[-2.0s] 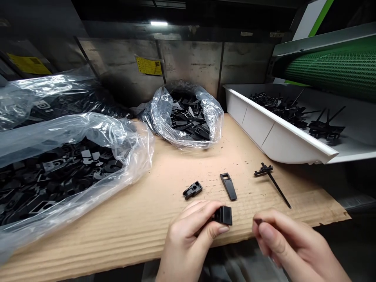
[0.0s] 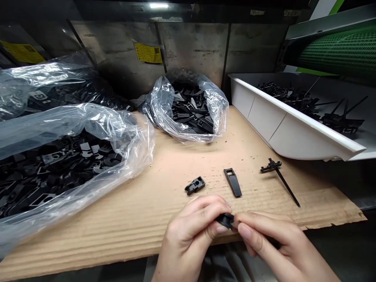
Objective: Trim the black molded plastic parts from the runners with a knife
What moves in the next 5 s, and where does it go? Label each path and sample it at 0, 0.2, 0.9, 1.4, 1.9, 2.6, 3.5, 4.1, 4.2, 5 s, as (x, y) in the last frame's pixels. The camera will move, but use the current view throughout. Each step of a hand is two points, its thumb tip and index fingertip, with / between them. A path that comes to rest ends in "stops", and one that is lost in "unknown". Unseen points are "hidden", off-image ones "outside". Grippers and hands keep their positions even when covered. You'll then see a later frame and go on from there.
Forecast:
white-handled craft knife: (235, 225) (250, 275) (239, 221) (246, 212) (243, 219) (243, 220) (261, 218) (263, 220) (259, 217) (249, 226)
black plastic latch body: (225, 220) (228, 222) (224, 216) (230, 226) (232, 227) (234, 226) (228, 222) stops
left hand: (225, 221)/(241, 219) (227, 224)/(242, 219) (226, 218)/(239, 214) (232, 226)/(238, 239) (217, 225)/(237, 218) (217, 229)/(239, 221) (229, 227)/(242, 216) (229, 227)/(245, 220) (228, 230)/(247, 225) (221, 224)/(241, 223)
right hand: (237, 228)/(237, 251) (244, 254)/outside (246, 228)/(231, 224) (250, 222)/(244, 212) (251, 225)/(245, 240) (253, 223)/(252, 246) (242, 218)/(238, 218) (238, 217)/(236, 222) (236, 213)/(238, 228) unknown

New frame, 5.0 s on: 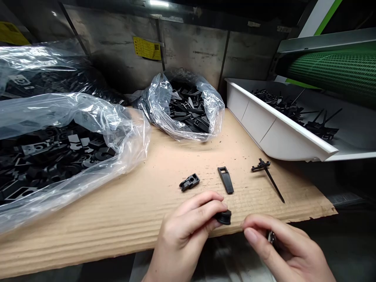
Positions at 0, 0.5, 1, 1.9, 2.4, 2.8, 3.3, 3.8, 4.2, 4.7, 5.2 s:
white-handled craft knife: (240, 218) (234, 223) (234, 223) (234, 224) (234, 222) (233, 221) (233, 220) (236, 214) (237, 216) (238, 220) (234, 233)
black plastic latch body: (222, 217) (224, 220) (224, 219) (220, 215) (221, 217) (221, 214) (221, 213) (218, 208) (219, 215) (228, 219) (225, 236)
left hand: (214, 218)/(233, 215) (212, 218)/(233, 217) (214, 219)/(233, 218) (217, 219)/(233, 212) (217, 217)/(233, 214) (217, 221)/(232, 210) (219, 219)/(237, 209) (219, 216)/(229, 203) (213, 204)/(222, 218) (222, 205)/(225, 228) (222, 207)/(224, 239)

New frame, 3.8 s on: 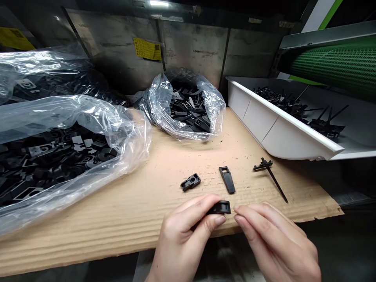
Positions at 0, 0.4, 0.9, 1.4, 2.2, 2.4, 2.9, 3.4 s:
white-handled craft knife: (237, 214) (239, 216) (240, 220) (235, 233) (238, 243) (239, 229) (256, 235) (254, 232)
black plastic latch body: (219, 208) (220, 215) (229, 219) (226, 236) (228, 231) (227, 229) (224, 238) (225, 242)
left hand: (220, 216)/(230, 203) (214, 204)/(223, 218) (223, 205)/(226, 228) (223, 207)/(225, 239) (220, 207)/(226, 235) (219, 206)/(226, 233) (219, 208)/(225, 239) (222, 210)/(223, 244)
right hand: (239, 219)/(233, 215) (252, 231)/(235, 215) (248, 223)/(239, 225) (244, 231)/(239, 240) (254, 244)/(240, 247) (252, 237)/(240, 239) (252, 247)/(233, 232) (251, 245)/(230, 227)

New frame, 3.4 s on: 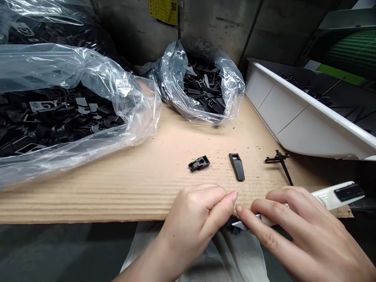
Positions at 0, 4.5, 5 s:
white-handled craft knife: (266, 219) (248, 192) (253, 198)
black plastic latch body: (199, 164) (241, 200) (240, 198)
left hand: (233, 194)/(228, 226) (245, 208)/(253, 202) (239, 203)/(253, 196)
right hand: (262, 232)/(238, 212) (258, 203)/(249, 198) (257, 197)/(254, 215)

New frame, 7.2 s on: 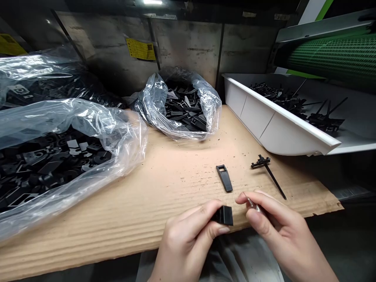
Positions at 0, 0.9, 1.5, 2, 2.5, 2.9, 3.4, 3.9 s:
white-handled craft knife: (253, 205) (243, 216) (239, 215) (236, 223) (233, 226) (251, 281) (240, 220) (246, 273)
black plastic latch body: (223, 215) (220, 215) (219, 213) (221, 217) (221, 220) (223, 222) (226, 222) (229, 224)
left hand: (223, 222)/(233, 211) (218, 219)/(231, 213) (218, 217)/(232, 211) (217, 217)/(233, 212) (214, 220)/(231, 216) (216, 221)/(231, 218) (210, 226)/(230, 218) (212, 228)/(233, 218)
right hand: (243, 213)/(235, 203) (249, 226)/(241, 221) (245, 225)/(236, 217) (241, 228)/(236, 243) (240, 234)/(238, 250) (239, 253)/outside (244, 229)/(248, 250) (249, 276)/outside

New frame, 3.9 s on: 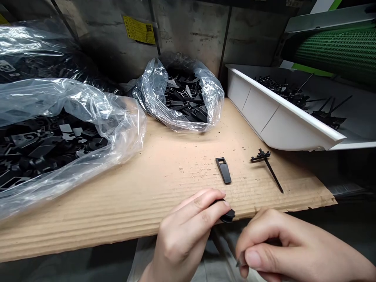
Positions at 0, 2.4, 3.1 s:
white-handled craft knife: (241, 259) hidden (221, 191)
flat black plastic lever with square hole: (223, 170) (211, 192) (209, 191)
left hand: (209, 217)/(231, 208) (201, 197)/(210, 196) (202, 199)/(210, 199)

